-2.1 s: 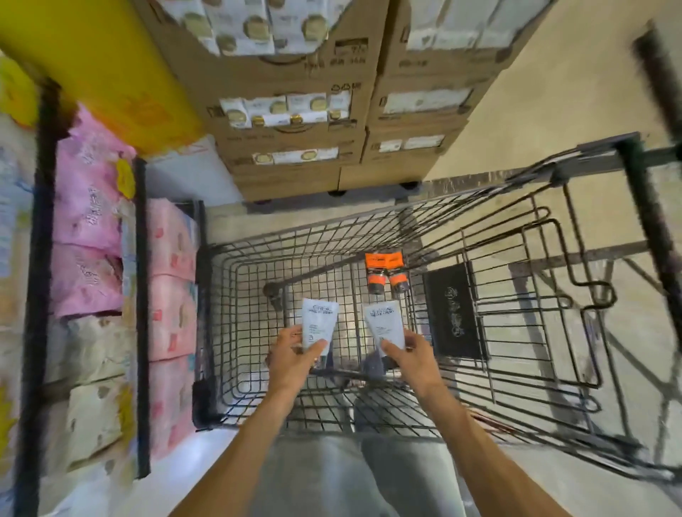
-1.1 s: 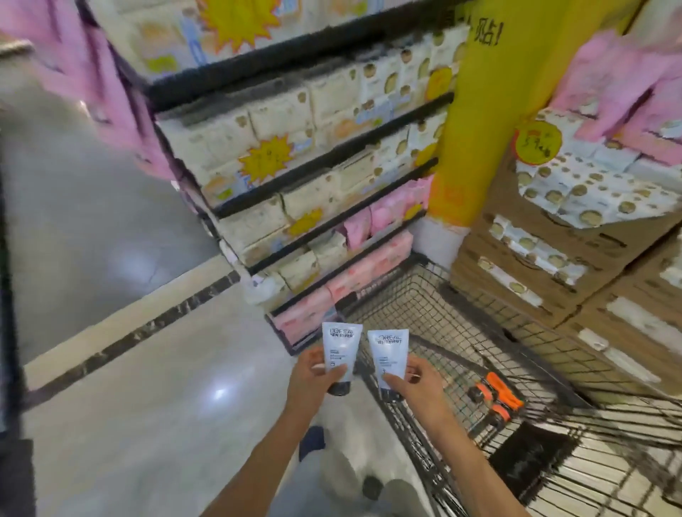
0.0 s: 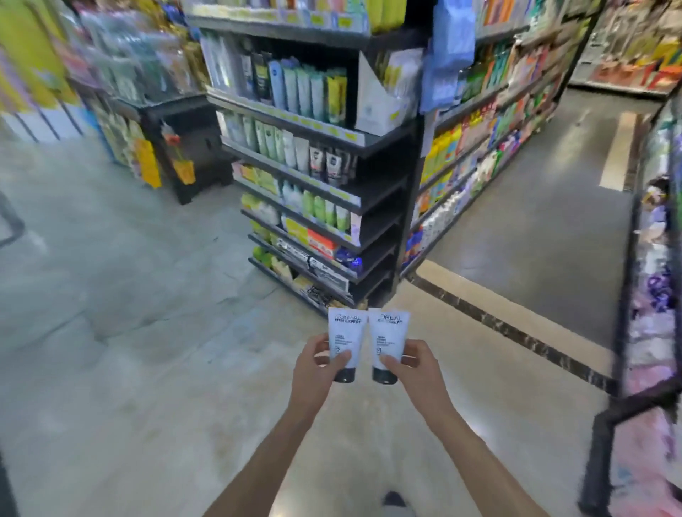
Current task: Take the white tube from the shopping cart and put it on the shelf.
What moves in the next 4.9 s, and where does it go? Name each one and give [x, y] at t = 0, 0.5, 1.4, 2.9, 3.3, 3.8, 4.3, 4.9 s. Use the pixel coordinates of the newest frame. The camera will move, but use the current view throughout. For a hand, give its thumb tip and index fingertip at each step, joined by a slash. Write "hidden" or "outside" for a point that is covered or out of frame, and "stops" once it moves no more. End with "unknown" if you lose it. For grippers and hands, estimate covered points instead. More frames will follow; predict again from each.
white L'Oreal tube: [345, 343] [276, 227] [294, 109] [298, 111] [317, 86] [324, 98] [329, 101] [329, 101]
white L'Oreal tube: [388, 344] [317, 235] [342, 127] [344, 103] [346, 93] stops
left hand: [349, 353]/[336, 339] [279, 236]/[270, 229] [302, 123]/[301, 115] [305, 126]/[306, 118] [306, 115]/[309, 106] [305, 129]/[309, 116] stops
right hand: [383, 358]/[396, 350] [306, 238]/[319, 233] [323, 119]/[335, 122] [326, 101]/[335, 102] [333, 92]/[340, 90] [340, 106]/[343, 98] [343, 113]/[349, 108] [342, 113]/[348, 111]

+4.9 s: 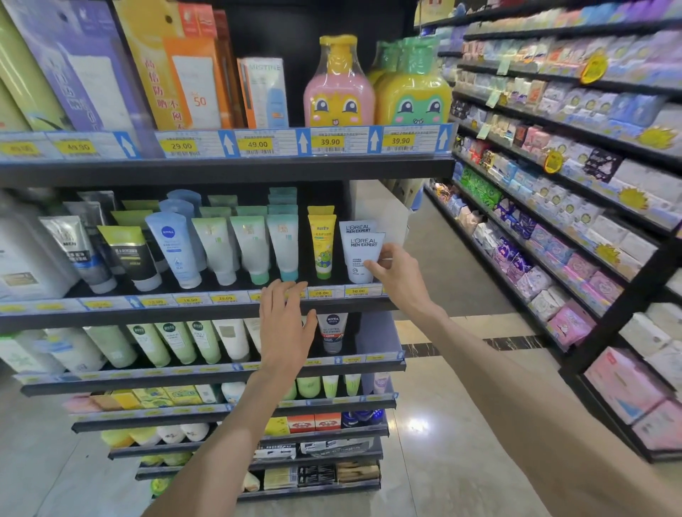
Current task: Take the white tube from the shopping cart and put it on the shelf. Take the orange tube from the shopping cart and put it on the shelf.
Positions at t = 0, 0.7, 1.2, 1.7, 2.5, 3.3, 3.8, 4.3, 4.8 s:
left hand: [309, 311]/[301, 285] [468, 374]/[455, 336] outside outside outside outside outside outside outside
right hand: [370, 262]/[376, 254] [521, 384]/[538, 336] outside outside outside outside outside outside outside

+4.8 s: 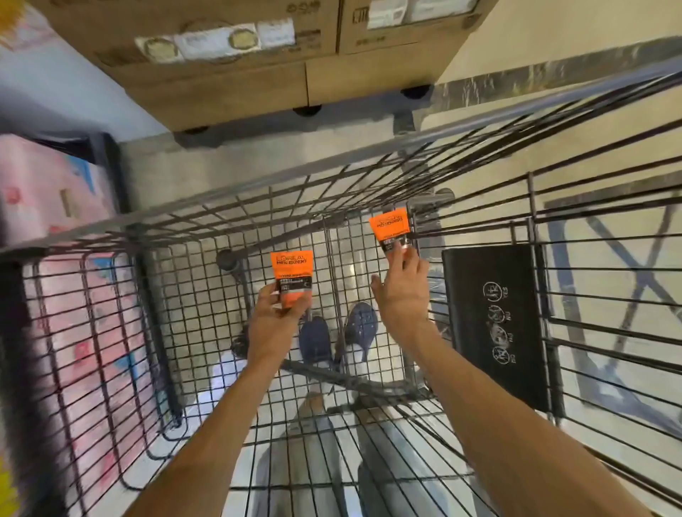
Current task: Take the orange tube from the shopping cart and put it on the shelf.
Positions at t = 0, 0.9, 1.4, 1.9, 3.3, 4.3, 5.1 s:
orange L'Oreal tube: [293, 277] [290, 302] [310, 380] outside outside hidden hidden
orange L'Oreal tube: [394, 235] [384, 293] [422, 371] outside outside hidden hidden
left hand: [310, 295]/[293, 283] [306, 328]/[281, 310] [337, 440]/[304, 404] outside outside unknown
right hand: [372, 273]/[401, 243] [367, 313]/[376, 309] [415, 424]/[437, 417] outside outside unknown

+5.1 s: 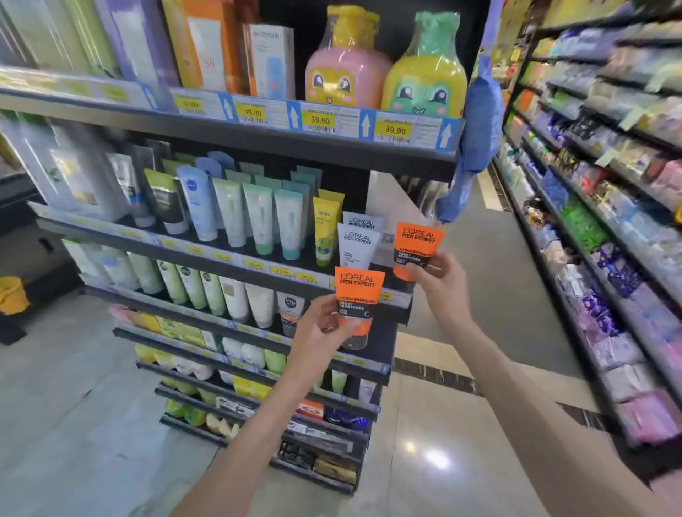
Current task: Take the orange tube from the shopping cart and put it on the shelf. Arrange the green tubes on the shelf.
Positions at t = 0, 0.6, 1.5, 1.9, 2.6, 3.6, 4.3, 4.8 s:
orange L'Oreal tube: [357, 304] [343, 304] [406, 253] [405, 256] [400, 261] stops
orange L'Oreal tube: [413, 253] [403, 247] [399, 229] stops
left hand: [362, 319]/[348, 297] [349, 318]/[339, 295] [351, 289]/[352, 270] [324, 284]/[326, 271] [348, 261]/[339, 252] [338, 270]/[330, 263] [235, 273]/[238, 252] [200, 271]/[204, 245]
right hand: [405, 268]/[420, 255] [395, 261]/[409, 251] [415, 256]/[417, 242] [410, 254]/[415, 242] [396, 273]/[409, 265] [398, 277]/[411, 265] [355, 292]/[390, 279] [263, 275]/[293, 249]

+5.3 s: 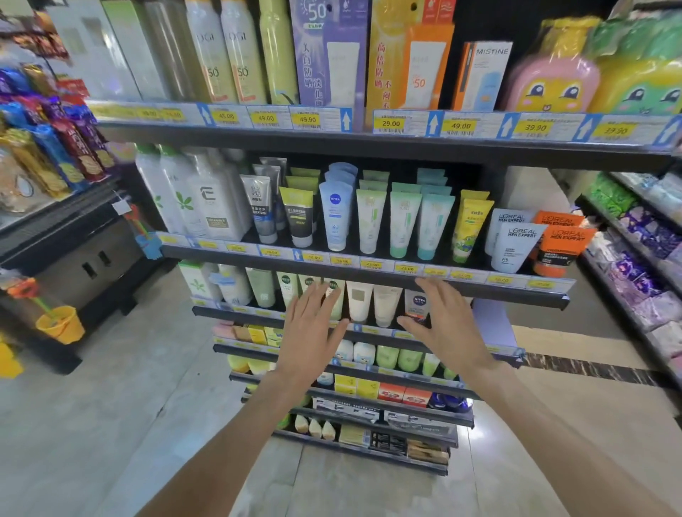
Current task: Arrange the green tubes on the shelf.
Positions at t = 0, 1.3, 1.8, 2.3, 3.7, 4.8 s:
left hand: [344, 317]/[335, 291] [288, 191]/[297, 183] [286, 195]/[297, 197] [283, 235]/[290, 227] [296, 304]/[280, 298] [294, 302]/[282, 297]
right hand: [402, 316]/[420, 279] [318, 276]/[342, 245] [329, 286]/[351, 255] [349, 290]/[365, 261] [306, 315]/[322, 305] [307, 302]/[314, 309]

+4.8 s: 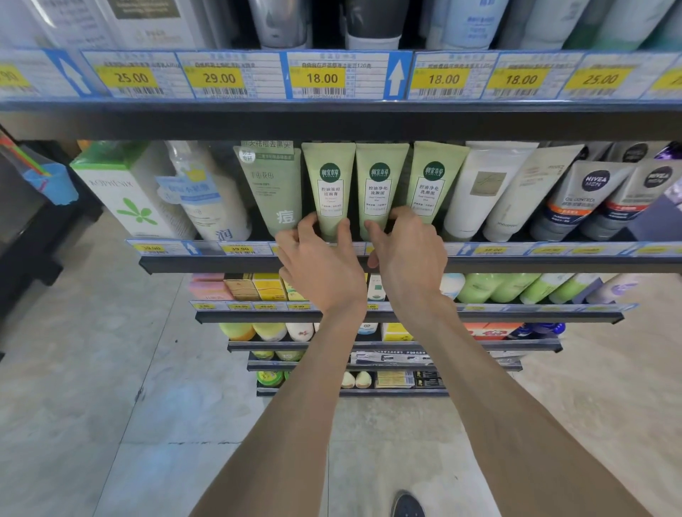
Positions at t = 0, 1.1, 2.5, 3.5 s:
right hand: [371, 216]/[382, 227] [411, 222]/[417, 227] [409, 215]/[419, 228] [409, 229]/[420, 231]

